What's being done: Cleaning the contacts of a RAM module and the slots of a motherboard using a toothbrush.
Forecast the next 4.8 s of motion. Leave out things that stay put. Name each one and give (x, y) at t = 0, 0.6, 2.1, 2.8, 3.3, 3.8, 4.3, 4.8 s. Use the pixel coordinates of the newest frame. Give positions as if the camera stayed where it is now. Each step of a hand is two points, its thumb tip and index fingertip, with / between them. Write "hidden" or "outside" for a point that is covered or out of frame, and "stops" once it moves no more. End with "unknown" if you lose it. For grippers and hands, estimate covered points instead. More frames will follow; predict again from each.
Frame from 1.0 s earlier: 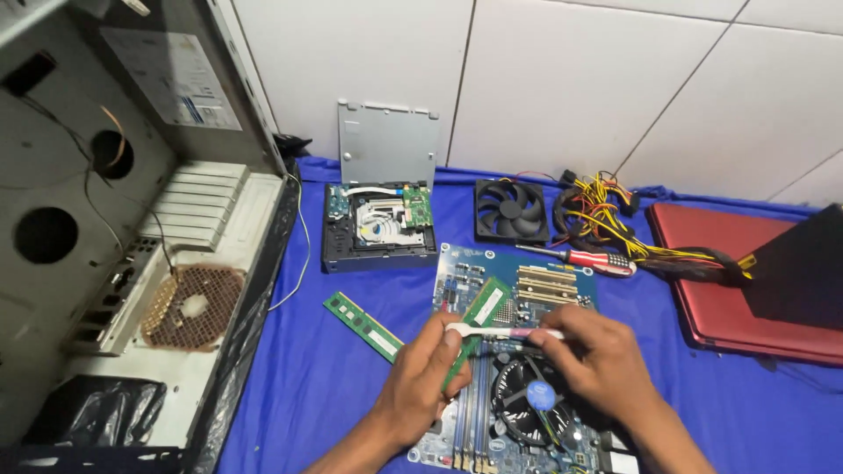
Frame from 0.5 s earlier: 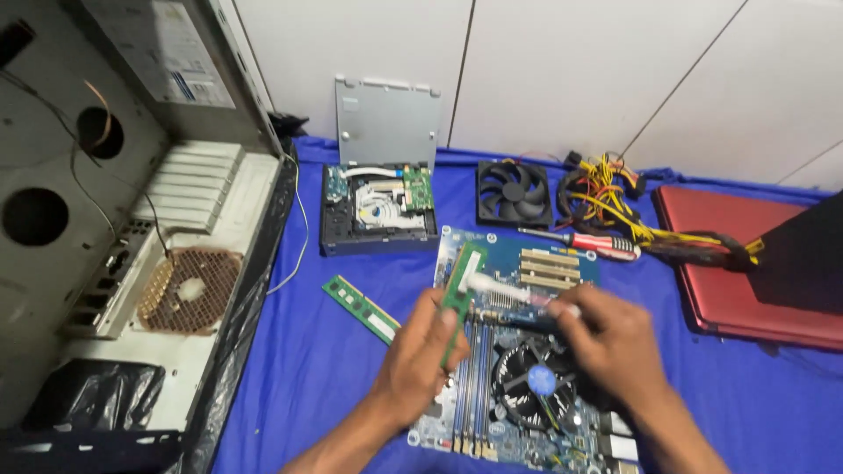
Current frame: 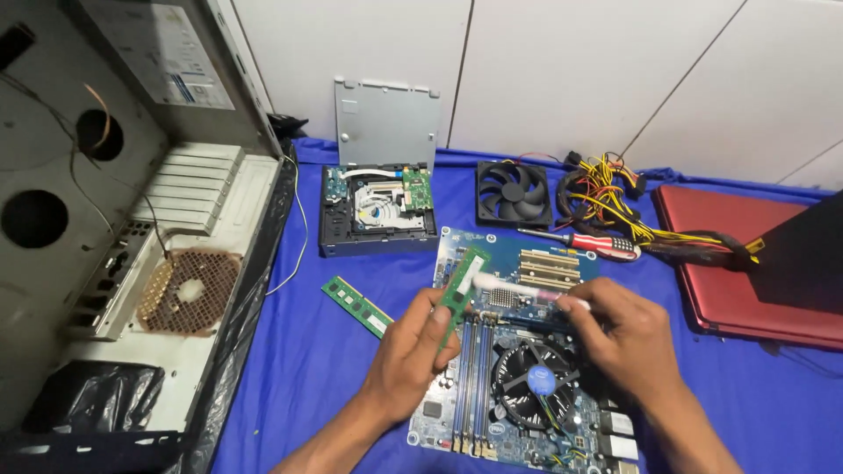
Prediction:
green RAM module: (453, 303) (455, 303) (459, 310) (473, 324) (457, 311) (470, 326) (462, 317) (461, 302)
white and pink toothbrush: (533, 292) (537, 289) (542, 288) (524, 308) (521, 312) (502, 338) (502, 330) (551, 294)
left hand: (444, 313)/(467, 315) (440, 313)/(465, 316) (441, 315)/(463, 332) (453, 324)/(481, 342) (436, 314)/(464, 329) (447, 329)/(477, 346) (444, 322)/(472, 331) (436, 309)/(456, 308)
right hand: (564, 304)/(569, 309) (566, 302)/(565, 304) (567, 298)/(572, 293) (557, 305)/(559, 306) (548, 310)/(553, 313) (526, 333)/(535, 333) (530, 324)/(539, 321) (597, 287)/(597, 299)

